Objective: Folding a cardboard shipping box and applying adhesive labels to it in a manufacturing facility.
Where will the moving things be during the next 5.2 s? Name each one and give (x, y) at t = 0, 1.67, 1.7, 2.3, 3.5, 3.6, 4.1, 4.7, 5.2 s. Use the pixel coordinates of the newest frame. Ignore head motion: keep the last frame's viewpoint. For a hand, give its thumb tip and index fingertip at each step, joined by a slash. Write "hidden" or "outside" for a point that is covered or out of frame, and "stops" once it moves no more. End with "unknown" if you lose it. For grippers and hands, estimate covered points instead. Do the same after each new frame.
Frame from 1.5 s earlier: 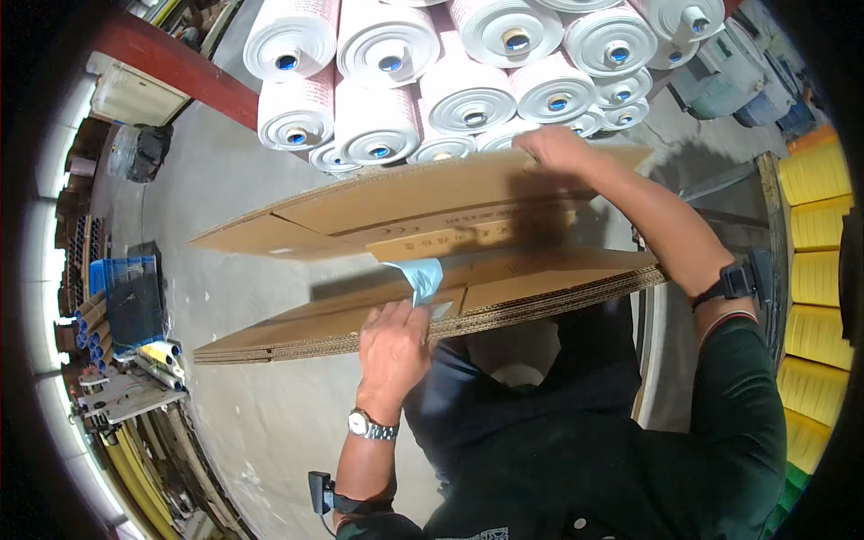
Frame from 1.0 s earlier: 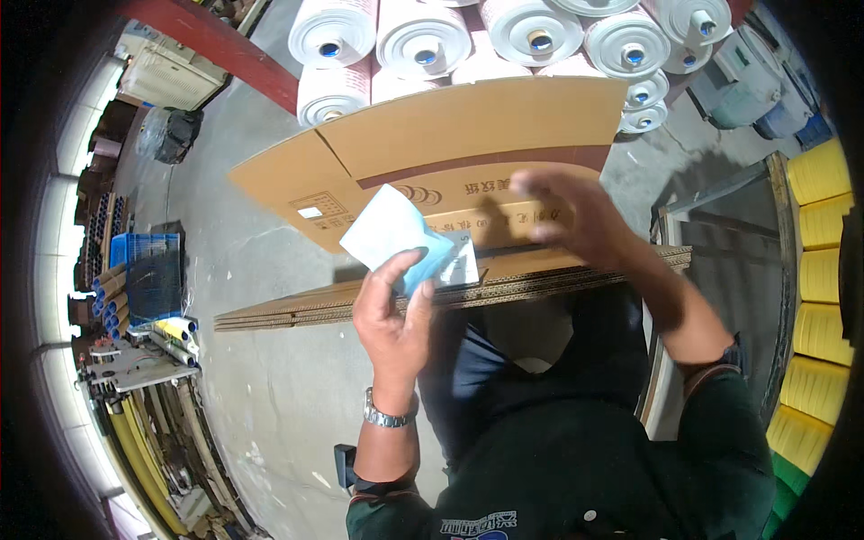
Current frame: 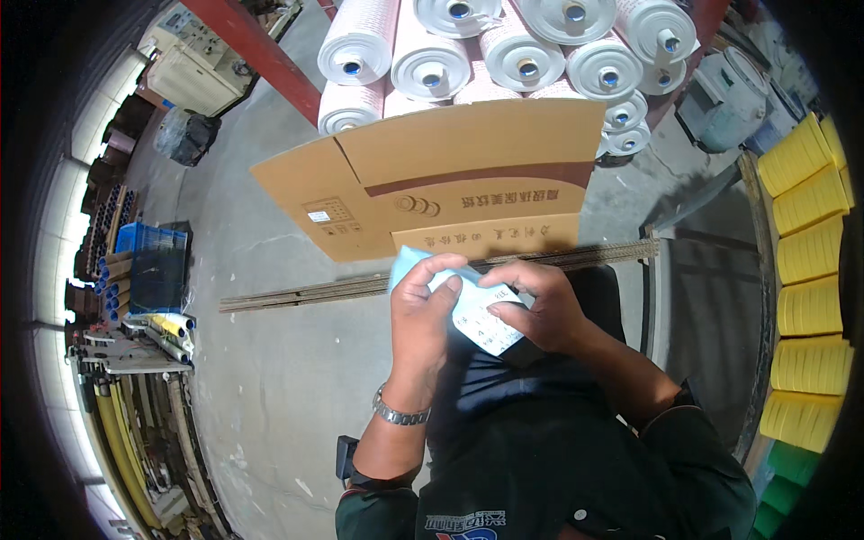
flattened brown cardboard box: (391, 277) (391, 277) (391, 277) (391, 277) (391, 277) (391, 277) (391, 277) (490, 265) (439, 215)
light blue label backing sheet: (459, 297) (432, 268) (427, 271) (432, 259) (429, 269) (428, 267) (438, 247) (437, 270) (436, 275)
small white adhesive label: (499, 304) (561, 260) (558, 260) (569, 265) (565, 272) (563, 270) (561, 247) hidden hidden
left hand: (459, 282)/(460, 260) (431, 276)/(430, 271) (427, 279)/(425, 274) (438, 271)/(439, 266) (434, 279)/(427, 276) (436, 277)/(429, 274) (450, 262)/(452, 255) (455, 287)/(460, 274) (451, 285)/(454, 273)
right hand: (495, 311)/(486, 279) (570, 254)/(569, 252) (567, 255)/(567, 255) (577, 261)/(576, 259) (572, 265)/(571, 260) (570, 265)/(571, 262) (569, 256)/(568, 247) (542, 262)/(538, 256) (519, 178)/(521, 150)

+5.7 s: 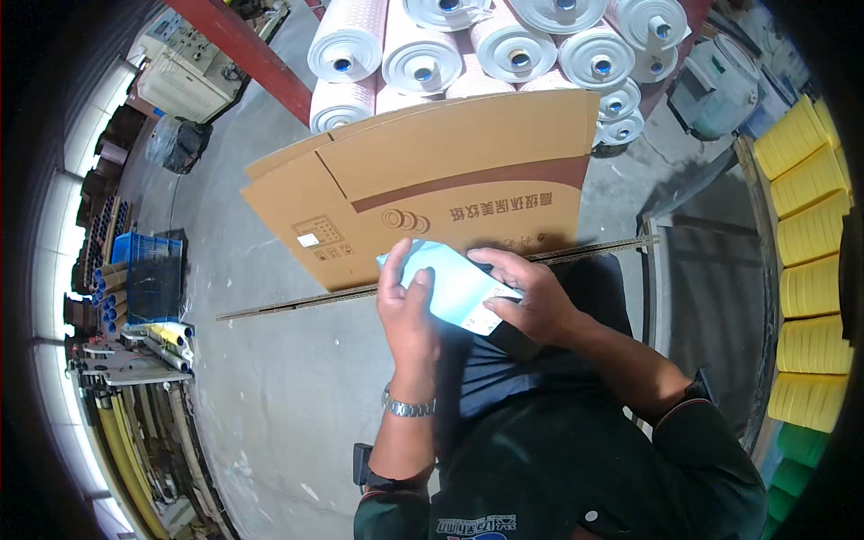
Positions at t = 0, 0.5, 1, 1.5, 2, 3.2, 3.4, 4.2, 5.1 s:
light blue label backing sheet: (452, 286) (456, 292) (454, 292) (464, 288) (422, 244) (424, 271) (423, 274) (425, 261) (423, 271)
small white adhesive label: (483, 316) (489, 321) (484, 323) (493, 324) (525, 234) (566, 260) (566, 258) (563, 259) (561, 269)
left hand: (426, 272)/(410, 246) (463, 298)/(463, 283) (455, 296)/(460, 283) (467, 296)/(475, 283) (417, 255)/(421, 242) (425, 288)/(421, 284) (424, 288)/(421, 286) (435, 278)/(429, 276) (426, 284)/(420, 286)
right hand: (491, 308)/(476, 255) (499, 322)/(488, 296) (498, 323)/(493, 300) (508, 319)/(509, 306) (542, 212)/(544, 215) (570, 256)/(571, 256) (571, 255)/(571, 252) (568, 254)/(572, 256) (570, 263)/(572, 263)

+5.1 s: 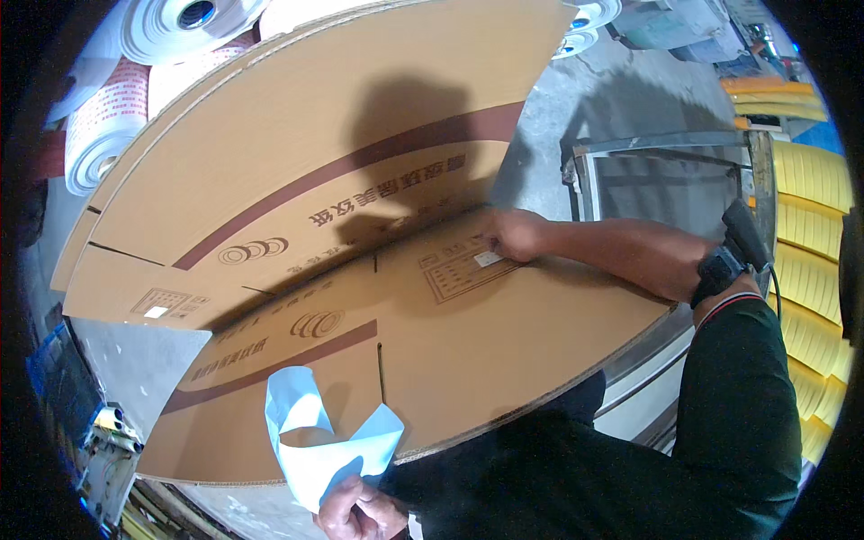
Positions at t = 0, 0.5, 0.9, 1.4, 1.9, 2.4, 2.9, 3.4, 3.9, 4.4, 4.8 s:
flattened brown cardboard box: (401, 344) (401, 344) (334, 312) (277, 171) stops
light blue label backing sheet: (328, 452) (325, 444) (278, 488) (376, 506) (442, 498) (467, 512) (486, 479) (413, 433) hidden hidden hidden
small white adhesive label: (489, 258) (490, 282) hidden hidden hidden hidden hidden hidden hidden hidden hidden
left hand: (351, 490)/(341, 480) (362, 475)/(354, 462) (332, 516)/(319, 507) (402, 511)/(396, 502) (495, 498)/(503, 494) (468, 517)/(471, 516) (461, 502)/(453, 488) (382, 412)/(368, 363) unknown
right hand: (502, 249)/(502, 246) (521, 334)/(496, 288) (509, 333)/(496, 313) (433, 465)/(386, 432) (485, 471)/(467, 473) (489, 495)/(460, 500) (506, 452)/(492, 445) (395, 413)/(378, 406) unknown

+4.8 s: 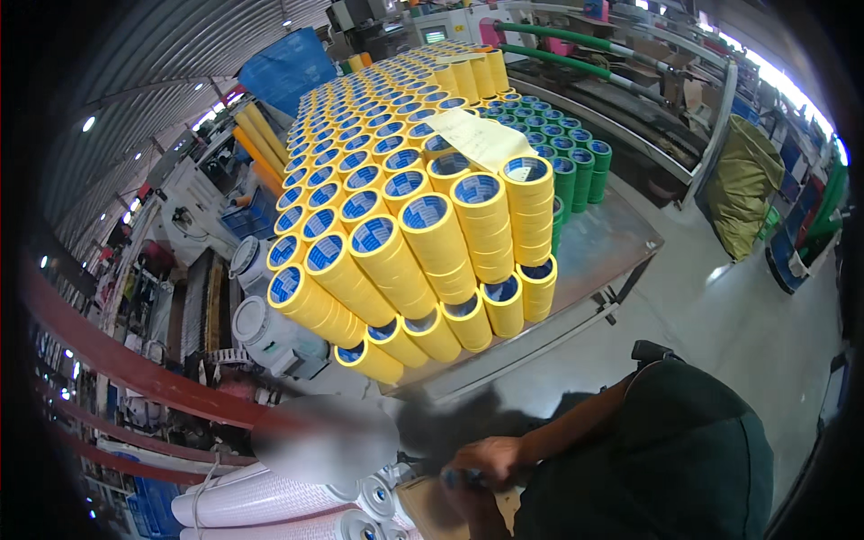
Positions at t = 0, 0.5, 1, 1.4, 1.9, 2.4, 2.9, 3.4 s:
light blue label backing sheet: (463, 478) (422, 492) (449, 531) hidden hidden hidden hidden hidden
left hand: (465, 472)/(458, 465) (429, 486)/(424, 482) (420, 536)/(434, 532) outside/(473, 539) outside (480, 507)/(473, 507) (461, 459)/(459, 459) (480, 422)/(482, 418)
right hand: (482, 484)/(449, 471) (557, 417)/(544, 406) (583, 386)/(580, 384) (567, 405)/(564, 404) (574, 419)/(564, 419) (577, 409)/(575, 404) (605, 400)/(601, 395) (623, 438)/(622, 433)

